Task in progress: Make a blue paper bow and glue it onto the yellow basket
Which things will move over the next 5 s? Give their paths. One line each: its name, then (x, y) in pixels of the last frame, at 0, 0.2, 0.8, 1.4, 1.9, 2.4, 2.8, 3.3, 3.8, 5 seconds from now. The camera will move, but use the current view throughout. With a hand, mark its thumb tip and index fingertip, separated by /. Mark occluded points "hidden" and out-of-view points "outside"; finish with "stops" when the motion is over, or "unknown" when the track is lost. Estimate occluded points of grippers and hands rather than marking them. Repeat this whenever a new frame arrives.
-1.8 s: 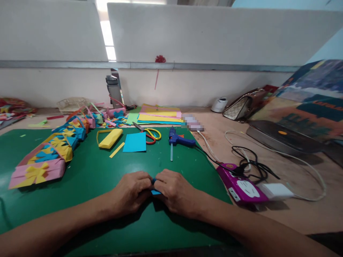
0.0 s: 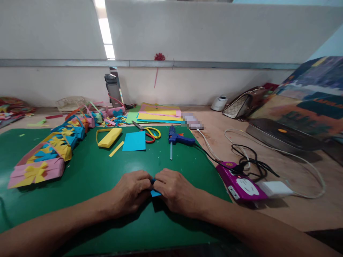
right hand: (160, 188)/(158, 194) (159, 189)/(158, 194) (160, 188)/(157, 194) (160, 189)/(158, 195) (159, 190)/(158, 194) (159, 189)/(158, 195) (159, 189)/(157, 195) (156, 189)/(157, 194) (152, 191)/(155, 191) (153, 190)/(155, 192)

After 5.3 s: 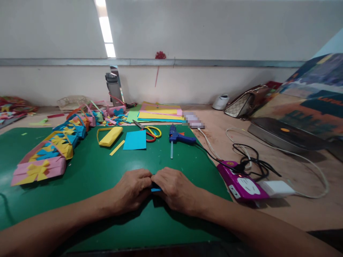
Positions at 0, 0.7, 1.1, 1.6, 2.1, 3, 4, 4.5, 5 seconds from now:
small folded blue paper: (155, 187) (155, 187) (158, 179) (158, 170) (158, 175) (158, 177) (157, 182) (157, 174) (158, 175)
left hand: (151, 187)/(153, 192) (151, 186)/(149, 194) (149, 181)/(150, 187) (151, 178)/(151, 180) (152, 178)/(150, 179) (156, 179)/(160, 181) (152, 177)/(153, 184) (155, 175)/(150, 179) (155, 174)/(150, 176)
right hand: (153, 189)/(155, 190) (153, 189)/(154, 190) (155, 184)/(156, 183) (156, 173)/(158, 178) (160, 168)/(165, 178) (159, 171)/(166, 182) (155, 173)/(156, 176) (159, 167)/(162, 175) (159, 168)/(161, 175)

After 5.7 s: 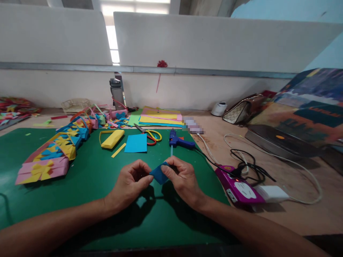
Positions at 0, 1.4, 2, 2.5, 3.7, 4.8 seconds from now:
small folded blue paper: (160, 174) (159, 174) (160, 178) (158, 177) (160, 174) (150, 182)
left hand: (154, 176)/(149, 174) (152, 175)/(155, 178) (156, 183)/(150, 187) (156, 179)/(154, 177) (154, 177)/(151, 181) (135, 178)/(146, 181)
right hand: (162, 164)/(164, 173) (160, 170)/(162, 177) (160, 169)/(163, 175) (158, 172)/(159, 178) (161, 167)/(162, 173) (156, 190)/(158, 194)

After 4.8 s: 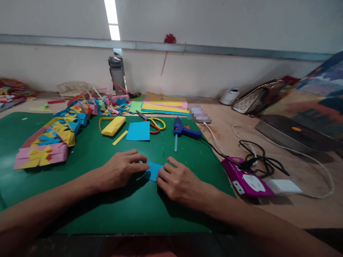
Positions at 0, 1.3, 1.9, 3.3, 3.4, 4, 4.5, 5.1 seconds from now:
left hand: (138, 167)/(149, 170) (137, 164)/(150, 171) (137, 164)/(149, 170) (141, 189)/(146, 181) (141, 189)/(146, 182) (142, 189)/(144, 184) (143, 186)/(146, 183) (150, 166)/(150, 172)
right hand: (160, 180)/(162, 183) (152, 172)/(155, 176) (147, 175)/(152, 178) (157, 175)/(148, 170) (157, 172)/(149, 167) (157, 173)/(148, 170) (166, 180)/(164, 177) (163, 170)/(160, 170)

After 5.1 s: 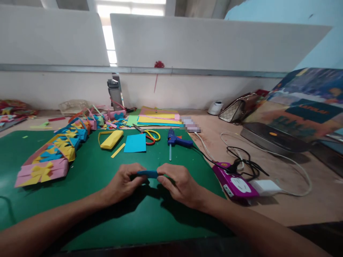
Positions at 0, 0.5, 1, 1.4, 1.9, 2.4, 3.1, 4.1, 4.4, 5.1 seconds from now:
small folded blue paper: (148, 174) (155, 173) (155, 179) (155, 180) (156, 179) (155, 174) (154, 165) (151, 167) (141, 139) (139, 138)
scissors with red and yellow handles: (146, 133) (146, 133) (146, 133) (146, 133) (146, 133) (146, 133) (147, 133) (160, 136) (172, 148) (171, 156)
left hand: (146, 175)/(147, 182) (154, 171)/(153, 184) (153, 177)/(145, 193) (153, 181)/(152, 191) (153, 180)/(150, 193) (153, 173)/(149, 189) (152, 163)/(148, 178) (149, 166)/(146, 182) (141, 139)/(141, 151) (134, 138)/(139, 143)
right hand: (158, 177)/(155, 178) (158, 173)/(164, 182) (156, 177)/(156, 184) (157, 176)/(156, 182) (157, 178)/(156, 184) (161, 170)/(162, 178) (146, 136)/(147, 131) (150, 141)/(151, 129) (168, 147)/(163, 141) (166, 152)/(160, 155)

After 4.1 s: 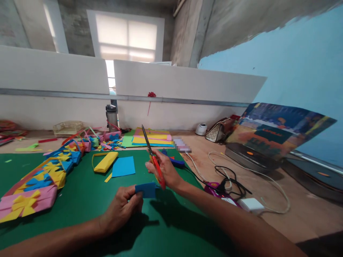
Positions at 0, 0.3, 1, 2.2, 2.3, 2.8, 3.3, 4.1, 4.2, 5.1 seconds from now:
small folded blue paper: (145, 190) (136, 161) (133, 160) (141, 169) (140, 165) (136, 160) (133, 156) (137, 163) stops
scissors with red and yellow handles: (153, 157) (164, 168) (161, 172) (165, 169) (164, 168) (159, 177) (160, 173) (159, 177) stops
left hand: (143, 189)/(140, 207) (136, 162)/(136, 174) (129, 160)/(134, 165) (139, 170)/(143, 178) (137, 166)/(140, 175) (134, 159)/(135, 164) (131, 155)/(137, 155) (135, 161)/(132, 167) (135, 162)/(133, 168) (135, 162)/(137, 164)
right hand: (144, 163)/(145, 151) (161, 169)/(156, 163) (159, 174)/(154, 176) (156, 174)/(155, 169) (159, 175)/(154, 172) (162, 188)/(149, 185) (163, 178)/(152, 182) (159, 184)/(154, 189) (158, 183)/(154, 189) (154, 180)/(150, 188)

